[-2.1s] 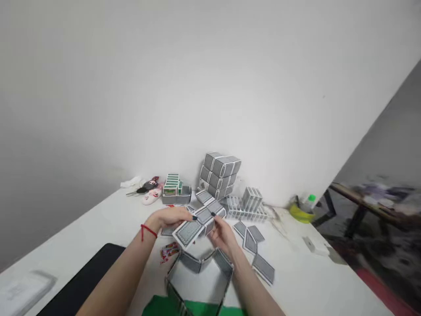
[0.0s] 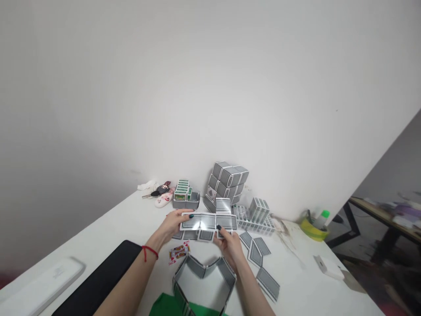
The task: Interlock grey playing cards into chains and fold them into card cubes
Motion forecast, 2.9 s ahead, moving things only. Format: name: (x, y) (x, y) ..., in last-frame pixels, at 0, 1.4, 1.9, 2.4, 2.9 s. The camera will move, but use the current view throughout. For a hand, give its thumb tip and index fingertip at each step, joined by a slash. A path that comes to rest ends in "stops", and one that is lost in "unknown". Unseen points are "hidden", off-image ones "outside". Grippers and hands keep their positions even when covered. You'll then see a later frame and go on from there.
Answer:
left hand: (193, 218)/(194, 214) (201, 226)/(202, 227) (200, 223)/(203, 226) (196, 221)/(188, 211) (202, 225)/(203, 215)
right hand: (221, 229)/(219, 228) (219, 233)/(220, 235) (218, 233)/(219, 233) (216, 230)/(215, 232) (211, 232)/(210, 228)

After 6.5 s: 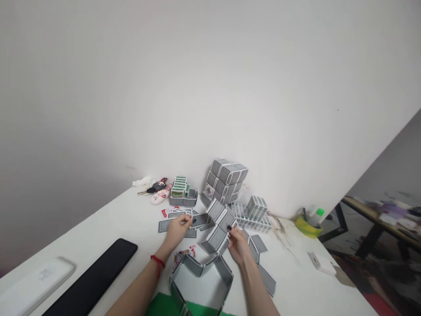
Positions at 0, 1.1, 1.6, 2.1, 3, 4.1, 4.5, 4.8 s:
interlocked grey playing card panel: hidden (216, 229) (217, 229) (215, 230) (209, 225) (209, 227) (210, 220) (212, 218)
grey playing card: (199, 220) (201, 228) (203, 231) (203, 231) (198, 226) (196, 228) (197, 219) hidden
left hand: (191, 221)/(189, 224) (196, 220)/(191, 224) (199, 222)/(193, 226) (200, 223)/(194, 227) (202, 224)/(199, 226) (201, 228)/(200, 227) (198, 222)/(198, 213) (200, 227)/(203, 217)

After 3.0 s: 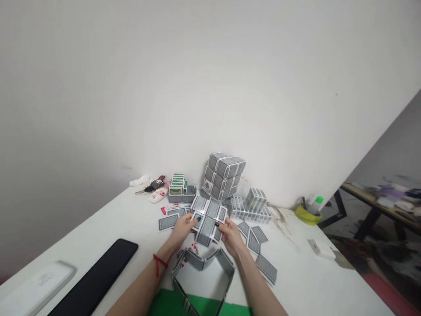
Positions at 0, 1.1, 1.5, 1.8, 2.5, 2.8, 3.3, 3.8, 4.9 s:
interlocked grey playing card panel: (209, 220) (209, 222) (210, 215) (212, 213) (208, 214) (208, 222) (221, 217) (221, 218) hidden
left hand: (201, 219)/(199, 222) (200, 223)/(199, 223) (197, 218)/(197, 209) (200, 222)/(203, 212) (203, 221)/(204, 218) (201, 221)/(201, 214) (210, 244)/(212, 227) (208, 242)/(207, 229) (210, 248)/(204, 233)
right hand: (218, 225)/(218, 219) (216, 229)/(214, 225) (215, 225)/(214, 222) (215, 223)/(213, 220) (213, 224)/(211, 221) (216, 225)/(215, 222) (231, 223)/(229, 218) (232, 223)/(230, 218) unknown

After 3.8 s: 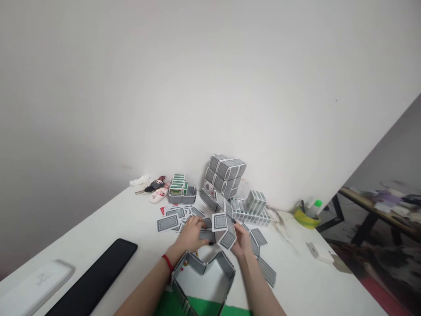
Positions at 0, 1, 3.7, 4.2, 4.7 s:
interlocked grey playing card panel: (222, 219) hidden (211, 231) stops
grey playing card: (207, 236) (204, 236) (191, 230) stops
left hand: (208, 244)/(207, 230) (209, 250)/(204, 235) (193, 222)/(191, 227) unknown

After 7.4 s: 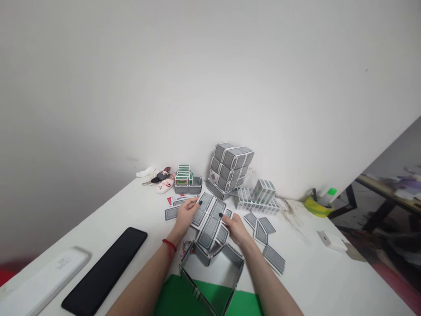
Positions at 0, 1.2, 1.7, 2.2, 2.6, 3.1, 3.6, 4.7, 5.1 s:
right hand: (222, 216)/(218, 215) (225, 209)/(224, 208) (228, 204)/(227, 206) (225, 209)/(224, 210) stops

